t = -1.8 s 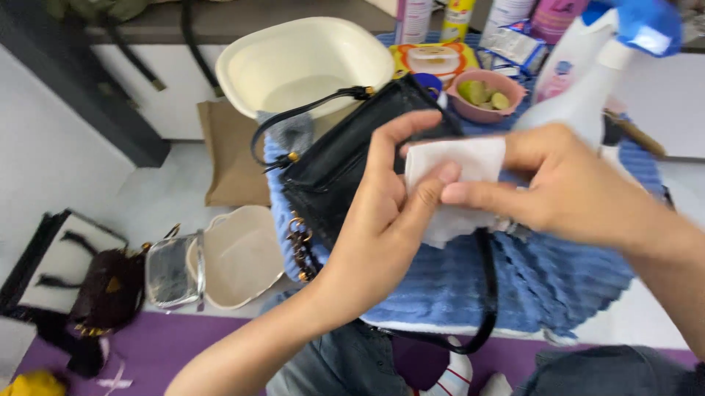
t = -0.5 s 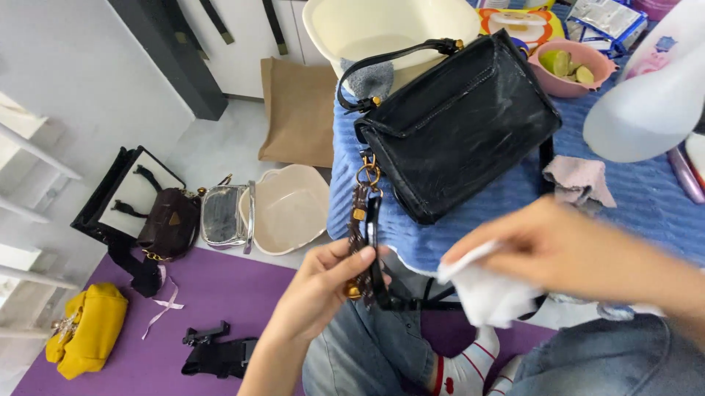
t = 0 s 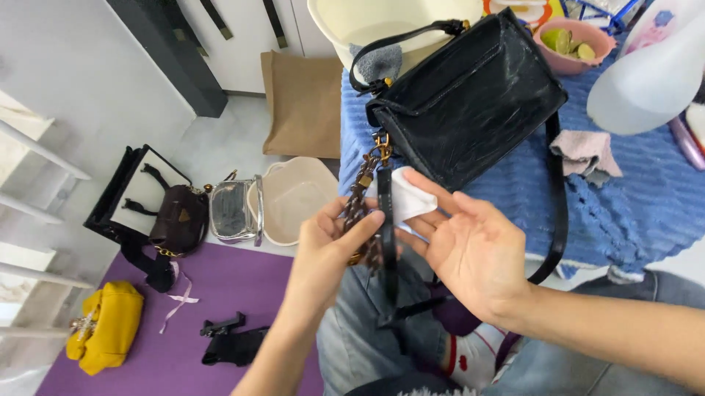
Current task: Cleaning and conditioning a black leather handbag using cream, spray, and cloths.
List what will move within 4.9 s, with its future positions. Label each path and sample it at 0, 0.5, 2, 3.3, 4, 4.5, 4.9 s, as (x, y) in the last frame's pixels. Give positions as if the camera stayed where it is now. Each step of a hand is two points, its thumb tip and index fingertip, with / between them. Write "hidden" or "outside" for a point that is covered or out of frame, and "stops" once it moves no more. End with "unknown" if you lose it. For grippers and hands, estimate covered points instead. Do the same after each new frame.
white wipe: (410, 198) (400, 182) (412, 153) (442, 145) (504, 55) (466, 124) (460, 115)
black leather handbag with long strap: (468, 101) (464, 99) (477, 77) (478, 72) (462, 107) (465, 88) (467, 79)
left hand: (375, 219)/(377, 205) (394, 215)/(378, 214) (390, 148)/(406, 136) (392, 148)/(399, 138) (392, 151)/(410, 128) (399, 160)/(421, 141) (403, 136)/(407, 126)
right hand: (456, 200)/(401, 172) (419, 194)/(395, 185) (417, 145)/(413, 190) (457, 143)/(420, 130) (488, 60)/(485, 22) (468, 98)/(444, 90) (463, 109)/(472, 102)

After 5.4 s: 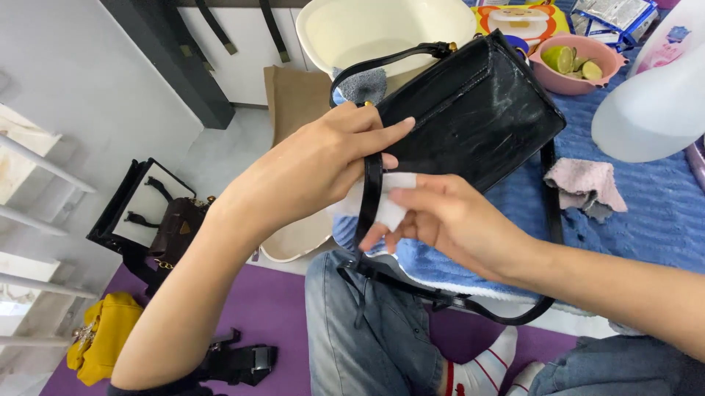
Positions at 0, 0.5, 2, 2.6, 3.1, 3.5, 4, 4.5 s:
white wipe: (380, 199) (373, 204) (464, 300) (427, 254) (429, 253) (430, 250) (422, 249) (433, 238)
black leather handbag with long strap: (465, 119) (468, 122) (469, 123) (465, 120) (467, 118) (471, 115) (471, 116) (478, 111)
left hand: (354, 160)/(405, 128) (370, 154)/(408, 100) (321, 212)/(375, 146) (383, 159)/(356, 195) (383, 151)/(357, 181) (418, 170)/(395, 191) (420, 171)/(380, 201) (475, 250)/(452, 149)
right hand: (404, 186)/(373, 209) (408, 177)/(381, 200) (442, 243)/(433, 296) (406, 204)/(405, 257) (412, 202)/(411, 253) (413, 205)/(412, 242) (414, 197)/(401, 233) (435, 180)/(435, 225)

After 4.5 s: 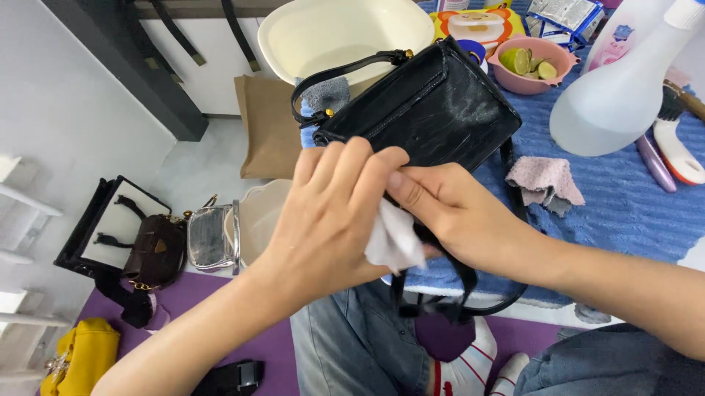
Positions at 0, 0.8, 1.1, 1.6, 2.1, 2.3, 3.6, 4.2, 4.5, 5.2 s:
white wipe: (393, 239) (393, 184) (355, 234) (399, 224) (377, 219) (411, 225) (433, 221) (475, 220) (500, 206) (608, 109)
black leather handbag with long strap: (424, 116) (440, 112) (436, 121) (436, 122) (439, 121) (437, 120) (436, 129) (426, 138) (425, 138) (414, 147)
left hand: (432, 247)/(401, 152) (359, 149)/(353, 154) (331, 100)/(344, 137) (360, 148)/(359, 166) (340, 106)/(352, 151) (350, 122)/(359, 144) (249, 56)/(269, 113) (87, 57)/(141, 98) (19, 113)/(79, 161) (123, 245)/(165, 261)
right hand: (391, 182)/(395, 226) (425, 141)/(370, 166) (401, 214)/(342, 215) (396, 191)/(385, 221) (425, 202)/(406, 222) (409, 201)/(378, 232) (420, 179)/(417, 236) (458, 185)/(477, 223) (483, 175)/(489, 207) (574, 85)/(559, 113)

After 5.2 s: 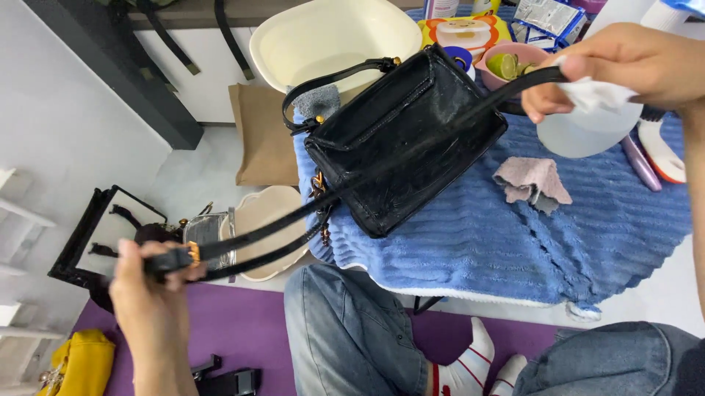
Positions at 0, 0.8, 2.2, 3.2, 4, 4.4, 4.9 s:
white wipe: (595, 95) (523, 211) (479, 74) (473, 19) (444, 81) (442, 72) (466, 55)
black leather handbag with long strap: (404, 140) (402, 130) (429, 140) (423, 138) (403, 136) stops
left hand: (122, 246)/(164, 260) (453, 240)/(457, 226) (288, 28)/(257, 111) (257, 248)/(266, 284) (292, 287)/(300, 324) (388, 339)/(375, 377) (411, 49)/(434, 45)
right hand: (560, 73)/(548, 102) (496, 185)/(476, 202) (485, 40)/(456, 34) outside (440, 76)/(436, 48) (454, 54)/(446, 39) (486, 44)/(486, 22)

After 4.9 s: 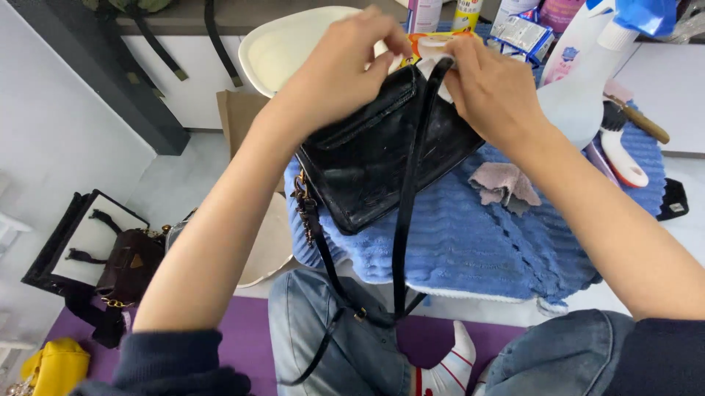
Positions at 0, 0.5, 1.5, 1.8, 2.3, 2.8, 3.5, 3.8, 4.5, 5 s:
white wipe: (437, 75) (453, 68) (456, 99) (432, 153) (452, 143) (502, 66) (475, 111) (441, 169) (467, 102) (481, 91)
black leather handbag with long strap: (382, 148) (394, 153) (394, 142) (391, 139) (384, 148) (394, 151) (396, 148) (392, 140) (390, 161) (396, 163)
left hand: (386, 68)/(406, 65) (451, 78)/(452, 73) (450, 76)/(445, 66) (445, 74)/(441, 66) (451, 70)/(475, 44) (479, 69)/(477, 81) (466, 15)/(464, 14) (404, 7)/(407, 17) (439, 109)/(469, 94) (454, 83)/(474, 31)
right hand: (455, 66)/(454, 47) (477, 69)/(467, 49) (461, 80)/(466, 72) (437, 139)/(441, 143) (459, 129)/(470, 130) (509, 41)/(514, 40) (477, 82)/(487, 77) (427, 173)/(433, 160) (467, 79)/(475, 68) (483, 72)/(491, 67)

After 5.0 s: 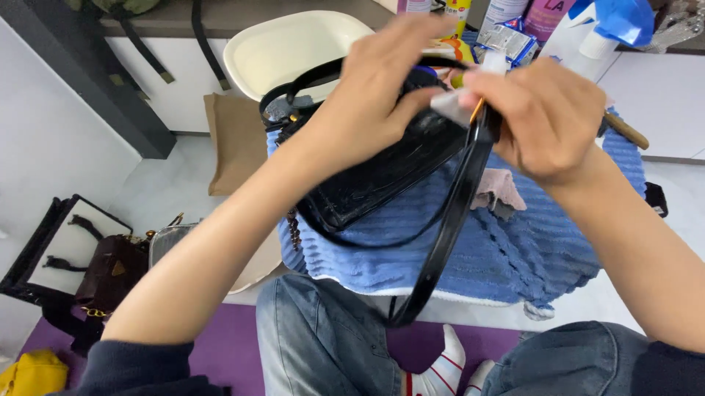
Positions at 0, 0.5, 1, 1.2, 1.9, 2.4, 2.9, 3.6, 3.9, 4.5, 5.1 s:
white wipe: (463, 97) (453, 76) (453, 99) (501, 29) (449, 102) (453, 93) (451, 100) (452, 100) (467, 88) (488, 68) (506, 57)
black leather handbag with long strap: (380, 167) (356, 136) (385, 159) (386, 153) (358, 152) (357, 145) (358, 145) (355, 145) (358, 143) (372, 143) (375, 142)
left hand: (437, 89)/(454, 38) (459, 169)/(468, 132) (447, 66)/(455, 70) (421, 40)/(425, 76) (442, 103)/(445, 120) (447, 115)/(450, 123) (447, 126)/(447, 141) (446, 128)/(441, 148) (445, 145)/(435, 166) (420, 226)/(402, 244) (396, 273)/(361, 296)
right hand: (465, 78)/(472, 74) (458, 61)/(466, 46) (459, 86)/(457, 45) (515, 37)/(495, 9) (456, 85)/(421, 75) (475, 78)/(426, 68) (460, 80)/(413, 83) (459, 76)/(417, 91) (470, 63)/(451, 82) (497, 49)/(482, 63) (528, 43)/(496, 45)

